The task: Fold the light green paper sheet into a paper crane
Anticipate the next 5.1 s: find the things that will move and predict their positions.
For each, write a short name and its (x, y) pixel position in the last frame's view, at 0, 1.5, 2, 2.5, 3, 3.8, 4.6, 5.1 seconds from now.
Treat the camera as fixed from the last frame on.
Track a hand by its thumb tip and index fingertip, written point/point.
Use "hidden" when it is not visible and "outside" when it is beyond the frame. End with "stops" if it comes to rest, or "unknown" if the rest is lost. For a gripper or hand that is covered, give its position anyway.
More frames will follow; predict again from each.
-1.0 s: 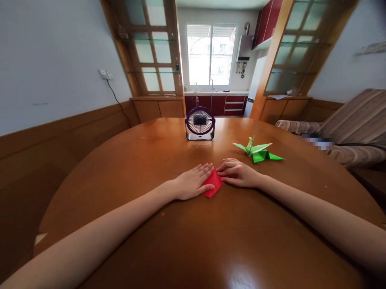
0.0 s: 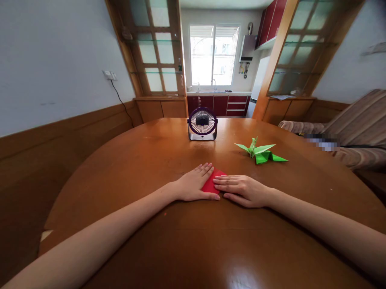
left hand: (219, 199)/(214, 169) (203, 192)/(210, 177) (193, 179)/(194, 182) (196, 173)/(190, 177) (196, 173)/(188, 178) (205, 174)/(202, 173) (207, 169)/(206, 161) (208, 171)/(208, 161)
right hand: (227, 197)/(212, 189) (230, 185)/(220, 180) (230, 181)/(226, 181) (228, 174)/(230, 179) (227, 174)/(230, 178) (217, 168)/(218, 170) (218, 165)/(216, 158) (216, 159)/(215, 161)

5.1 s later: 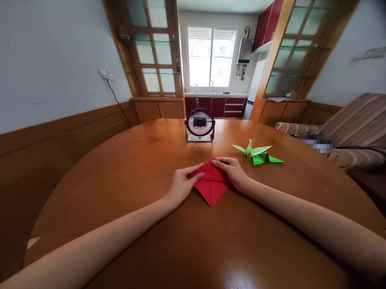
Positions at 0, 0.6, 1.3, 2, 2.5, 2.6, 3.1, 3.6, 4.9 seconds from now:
left hand: (205, 174)/(205, 163) (206, 175)/(206, 164) (200, 172)/(200, 164) (199, 169)/(194, 160) (198, 167)/(193, 159) (197, 167)/(190, 158) (207, 177)/(206, 180) (204, 170)/(207, 180) (199, 168)/(198, 175)
right hand: (213, 161)/(212, 163) (215, 162)/(212, 163) (219, 160)/(216, 161) (221, 159)/(219, 158) (221, 159)/(219, 158) (220, 159)/(218, 158) (219, 162)/(215, 161) (219, 161)/(217, 161) (210, 164)/(214, 170)

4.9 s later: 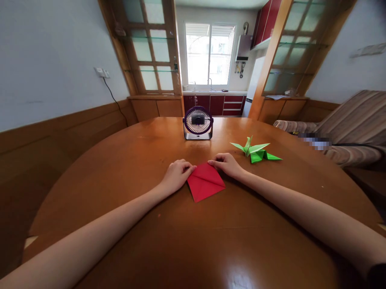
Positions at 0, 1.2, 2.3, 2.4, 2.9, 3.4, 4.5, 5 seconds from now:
red origami paper: (204, 181) (208, 178) (198, 176) (196, 170) (194, 175) (192, 180) (191, 187) (189, 190)
left hand: (197, 166)/(196, 173) (218, 201)/(222, 183) (194, 163)/(195, 164) (191, 161)/(191, 159) (194, 162)/(196, 163) (192, 160)/(194, 161) (192, 167)/(192, 170) (192, 170)/(195, 159)
right hand: (208, 162)/(212, 167) (206, 163)/(211, 167) (205, 161)/(204, 167) (207, 160)/(208, 169) (207, 166)/(206, 172) (206, 170)/(203, 175) (201, 179)/(199, 174) (202, 183)/(190, 184)

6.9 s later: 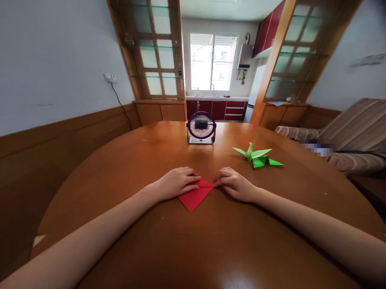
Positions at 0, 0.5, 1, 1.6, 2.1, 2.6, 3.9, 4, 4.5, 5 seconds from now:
red origami paper: (195, 193) (192, 174) (202, 177) (212, 185) (209, 180) (209, 177) (211, 178) (211, 178) (209, 176) (213, 174)
left hand: (200, 189)/(202, 181) (197, 173)/(197, 169) (198, 171)/(192, 150) (200, 192)/(205, 188) (198, 192)/(191, 192) (200, 183)/(188, 188) (205, 180)/(206, 179) (205, 180)/(206, 177) (205, 176)/(206, 167) (209, 174)/(215, 172)
right hand: (223, 185)/(214, 189) (219, 174)/(214, 167) (218, 168)/(219, 168) (221, 183)/(220, 182) (229, 187)/(226, 188) (224, 179)/(229, 184) (224, 179)/(222, 179) (222, 180)/(217, 177) (211, 172)/(211, 175) (217, 170)/(213, 166)

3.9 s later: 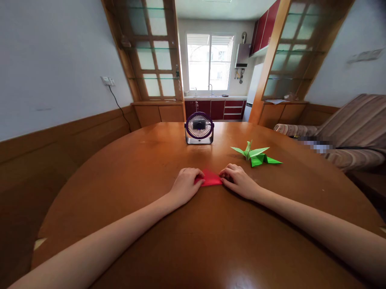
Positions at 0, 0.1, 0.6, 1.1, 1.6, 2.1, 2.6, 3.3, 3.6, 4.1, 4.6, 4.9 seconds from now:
left hand: (203, 180)/(204, 179) (203, 180)/(204, 177) (202, 176)/(204, 167) (206, 174)/(212, 172) (206, 174)/(211, 175) (207, 176)/(209, 170) (207, 178)/(209, 168) (199, 175)/(199, 179) (197, 175)/(199, 173) (200, 178)/(207, 179) (197, 178)/(202, 180) (197, 178)/(203, 180)
right hand: (222, 179)/(220, 178) (220, 179)/(215, 177) (209, 172)/(209, 175) (214, 170)/(210, 166) (216, 166)/(209, 166) (217, 165)/(213, 170) (218, 163)/(215, 170) (212, 166)/(212, 173) (210, 167)/(207, 166) (212, 168)/(210, 168) (213, 187)/(200, 184) (216, 189)/(204, 186)

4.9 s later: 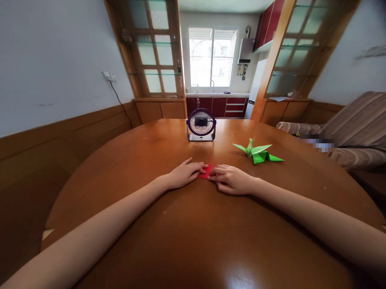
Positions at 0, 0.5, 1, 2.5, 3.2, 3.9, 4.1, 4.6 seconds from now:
red origami paper: (206, 172) (211, 173) (211, 173) (213, 161) (199, 166) (203, 171) (204, 173) (204, 177)
left hand: (200, 174)/(205, 176) (203, 175)/(205, 177) (203, 177)/(209, 171) (203, 171)/(209, 165) (199, 165)/(201, 160) (197, 173)/(202, 160) (197, 175)/(202, 162) (203, 170)/(199, 160)
right hand: (218, 185)/(206, 182) (235, 185)/(226, 185) (237, 185)/(228, 186) (208, 166)/(214, 153) (205, 166)/(201, 161) (214, 171)/(207, 163) (215, 167)/(208, 165) (210, 171)/(205, 165)

